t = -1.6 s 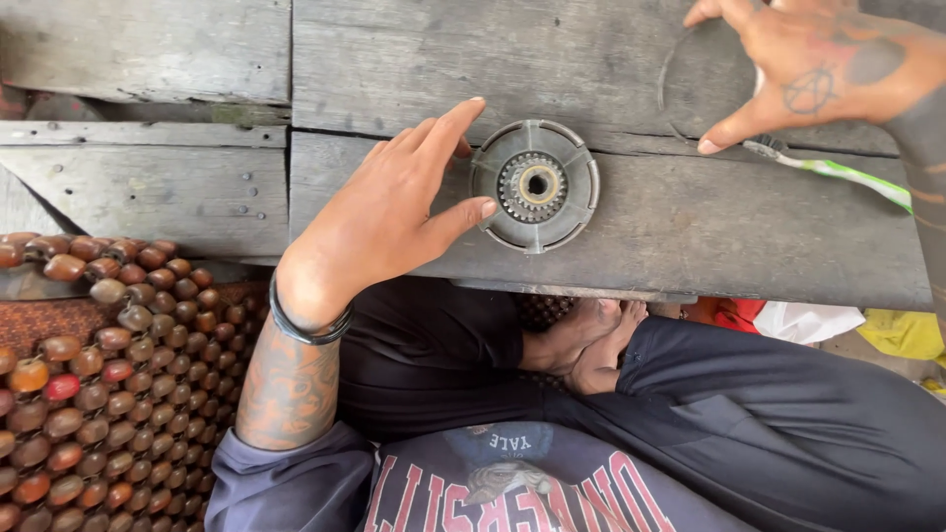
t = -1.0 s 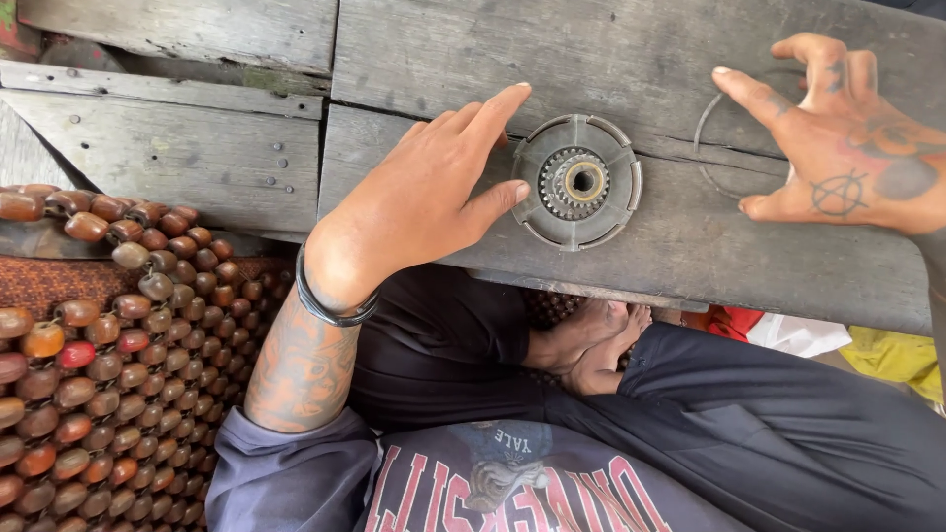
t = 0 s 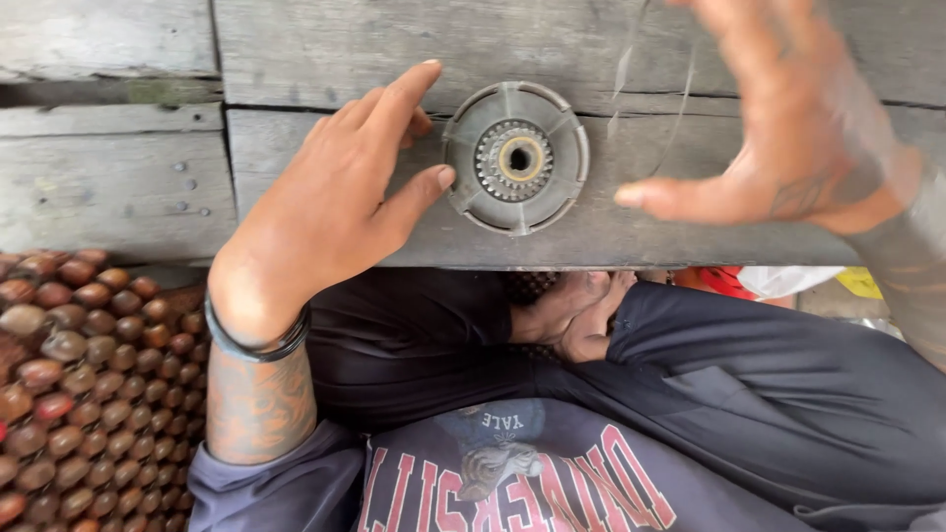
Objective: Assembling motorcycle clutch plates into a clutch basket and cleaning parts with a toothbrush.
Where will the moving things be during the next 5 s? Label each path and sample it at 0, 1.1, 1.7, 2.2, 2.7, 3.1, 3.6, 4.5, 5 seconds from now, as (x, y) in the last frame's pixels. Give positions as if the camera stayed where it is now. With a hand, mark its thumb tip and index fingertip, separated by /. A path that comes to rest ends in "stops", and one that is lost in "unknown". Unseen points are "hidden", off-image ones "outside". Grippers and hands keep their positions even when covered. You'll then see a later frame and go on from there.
round metal clutch assembly with gear: (516, 158) (516, 158) (516, 158) (516, 158) (516, 158) (516, 158) (516, 158) (516, 158) (501, 182)
thin metal snap ring: (683, 92) (525, 158) (521, 156) (525, 151) (526, 157) (525, 157) (538, 162) (519, 188) (508, 185)
left hand: (438, 179)/(433, 69) (429, 168)/(430, 73) (442, 188)/(451, 86) (444, 208)/(463, 100) (446, 216)/(466, 103) (451, 217)/(466, 101) (488, 263)/(476, 85) (427, 224)/(461, 83) (459, 251)/(461, 110)
right hand: (620, 202)/outside (536, 223)/(489, 91) (542, 233)/(485, 96) (544, 226)/(496, 88) (564, 227)/(496, 93) (561, 223)/(502, 111) (620, 181)/(580, 59) (606, 191)/(599, 158) (558, 264)/(527, 120)

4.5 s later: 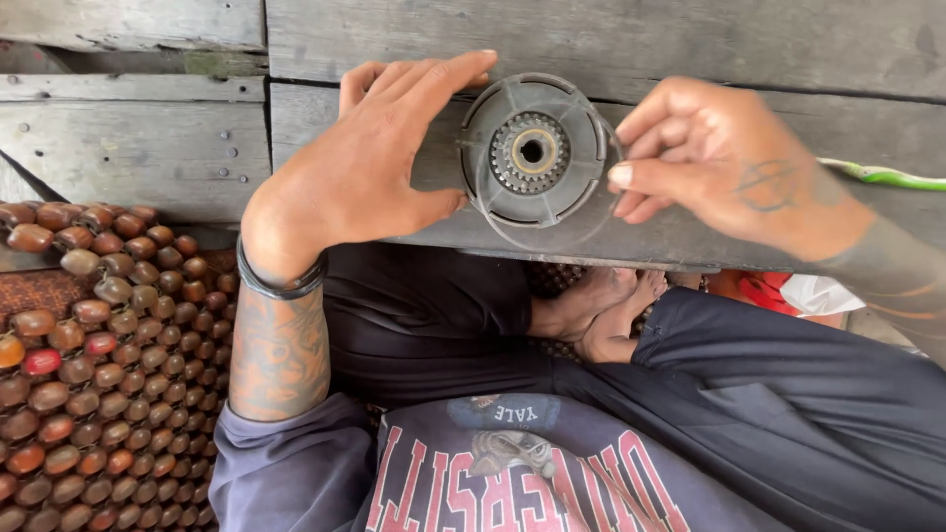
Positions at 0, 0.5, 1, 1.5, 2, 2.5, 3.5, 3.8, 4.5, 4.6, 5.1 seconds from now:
round metal clutch assembly with gear: (532, 151) (526, 165) (513, 161) (530, 160) (528, 161) (532, 161) (540, 165) stops
thin metal snap ring: (544, 174) (529, 167) (525, 162) (538, 157) (536, 155) (538, 155) (545, 161) (546, 161) stops
left hand: (449, 202)/(487, 64) (479, 231)/(487, 90) (476, 226)/(492, 90) (469, 243)/(496, 67) (475, 245)/(487, 59) (481, 239)/(495, 57) (485, 244)/(496, 57) (489, 243)/(500, 51) (489, 185)/(504, 33) (489, 183)/(503, 36) (486, 186)/(508, 65)
right hand: (630, 180)/(626, 146) (577, 250)/(551, 103) (519, 249)/(518, 116) (548, 239)/(523, 78) (559, 219)/(515, 67) (572, 225)/(503, 75) (576, 231)/(510, 78) (573, 232)/(511, 73) (581, 236)/(520, 67) (583, 233)/(521, 67) (578, 243)/(530, 73)

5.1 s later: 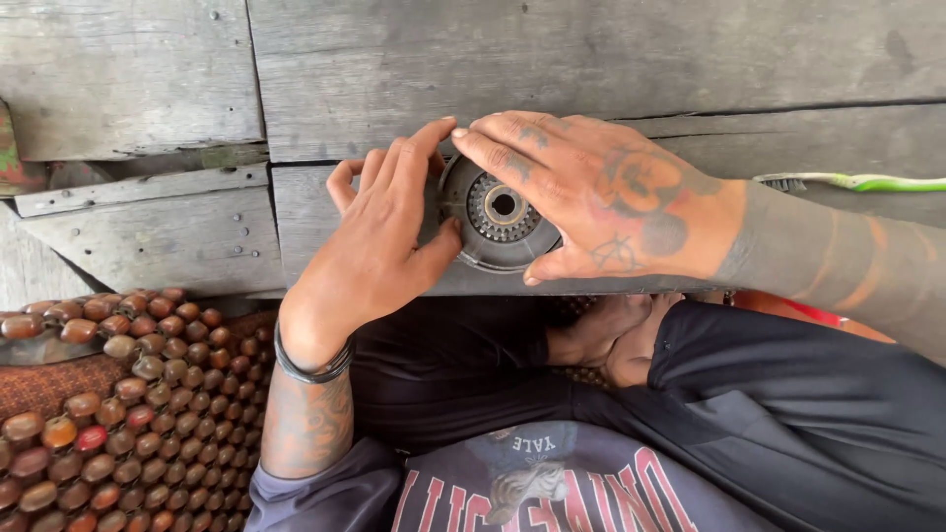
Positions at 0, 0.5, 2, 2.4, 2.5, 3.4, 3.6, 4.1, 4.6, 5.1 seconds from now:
round metal clutch assembly with gear: (501, 207) (500, 210) (501, 204) (498, 204) (495, 206) (492, 210) (487, 202) (476, 196) (483, 191) (480, 188)
thin metal snap ring: (504, 205) (502, 209) (503, 203) (500, 202) (497, 203) (494, 207) (490, 199) (478, 193) (483, 188) (481, 185)
left hand: (449, 231)/(449, 126) (447, 233)/(451, 137) (448, 230)/(462, 144) (446, 229)/(465, 146) (447, 234)/(461, 147) (456, 244)/(431, 178) (463, 250)/(418, 200) (465, 297)/(421, 125) (493, 279)/(444, 124) (492, 282)/(438, 127)
right hand: (542, 275)/(464, 133) (544, 283)/(462, 144) (531, 277)/(527, 130) (529, 272)/(531, 141) (530, 275)/(527, 143) (557, 280)/(508, 113) (572, 252)/(496, 105) (529, 283)/(492, 125) (516, 274)/(490, 124) (503, 272)/(495, 129)

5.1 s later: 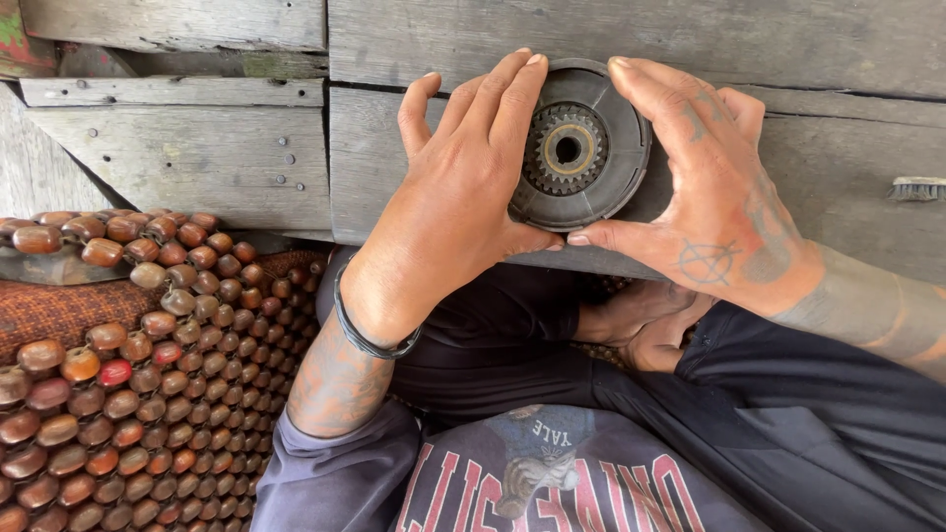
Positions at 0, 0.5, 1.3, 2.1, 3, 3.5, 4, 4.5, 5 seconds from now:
round metal clutch assembly with gear: (569, 146) (580, 135) (555, 144) (549, 142) (551, 138) (555, 153) (558, 149) (622, 161) (612, 166)
thin metal snap ring: (571, 143) (581, 132) (556, 141) (551, 139) (553, 135) (557, 150) (559, 148) (622, 158) (612, 163)
left hand: (550, 255)/(536, 63) (559, 255)/(532, 71) (558, 270)/(548, 61) (547, 232)/(535, 53) (555, 243)/(533, 48) (493, 141)/(505, 78) (485, 121)/(500, 84) (507, 169)/(516, 94) (547, 221)/(538, 124)
right hand: (575, 249)/(613, 76) (594, 228)/(626, 63) (606, 233)/(627, 70) (565, 232)/(610, 80) (579, 228)/(608, 78) (623, 112)/(608, 26) (577, 68)/(584, 68) (708, 114)/(719, 47) (671, 85)/(705, 99)

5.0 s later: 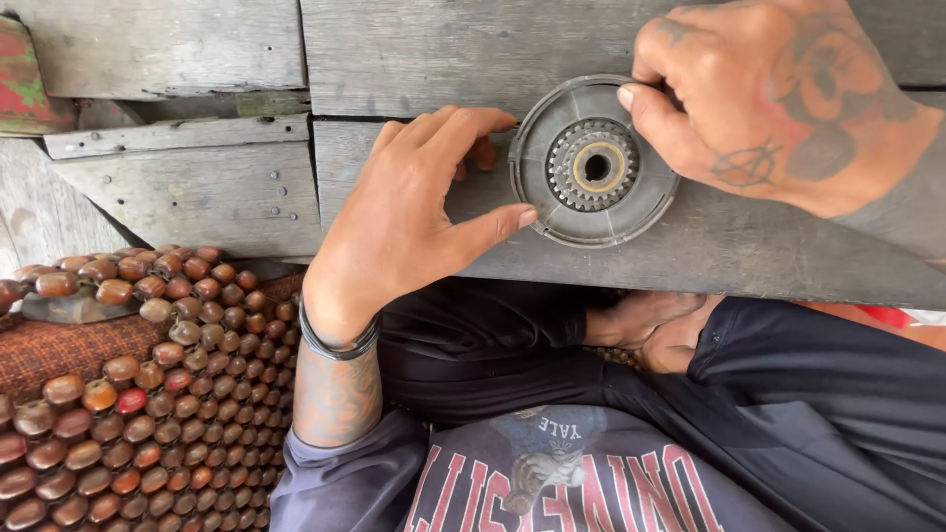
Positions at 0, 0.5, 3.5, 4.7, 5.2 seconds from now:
round metal clutch assembly with gear: (596, 163) (619, 160) (587, 163) (598, 160) (597, 161)
thin metal snap ring: (596, 160) (620, 159) (589, 162) (603, 160) (599, 159)
left hand: (529, 220)/(514, 127) (559, 238)/(532, 126) (474, 153)/(481, 91) (527, 239)/(539, 185) (548, 242)/(544, 206)
right hand: (647, 81)/(681, 92) (602, 96)/(569, 48) (568, 85)/(575, 72) (597, 239)/(582, 223) (635, 243)/(618, 233)

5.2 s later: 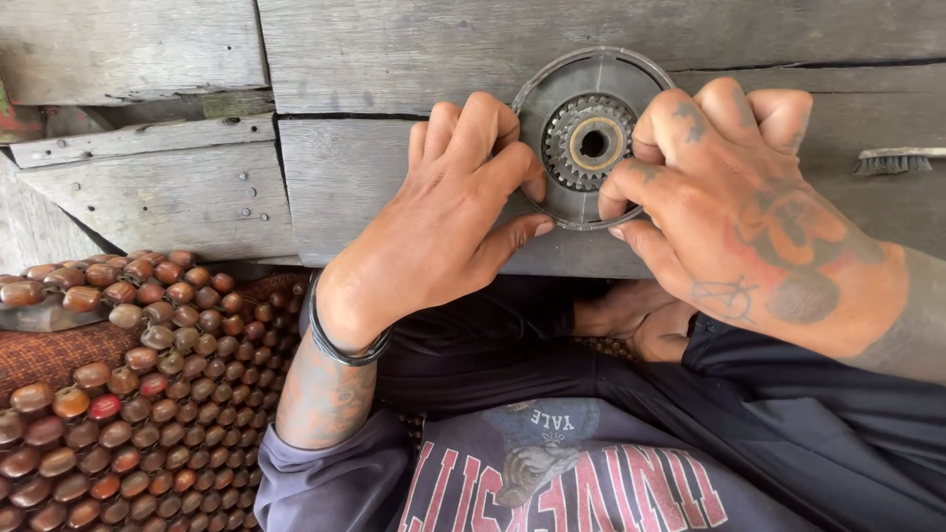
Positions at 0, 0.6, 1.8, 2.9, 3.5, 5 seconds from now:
round metal clutch assembly with gear: (594, 140) (592, 140) (583, 135) (589, 127) (583, 119) outside
thin metal snap ring: (596, 137) (594, 137) (585, 133) (591, 124) (586, 117) hidden
left hand: (543, 224)/(535, 187) (565, 233)/(558, 215) (554, 240)/(547, 214) (617, 253)/(550, 26) (601, 237)/(575, 15) (111, 49)/outside
right hand: (634, 222)/(616, 212) (673, 182)/(662, 179) (665, 151)/(654, 139) (672, 83)/(660, 47) (663, 116)/(670, 54) (699, 135)/(720, 14)

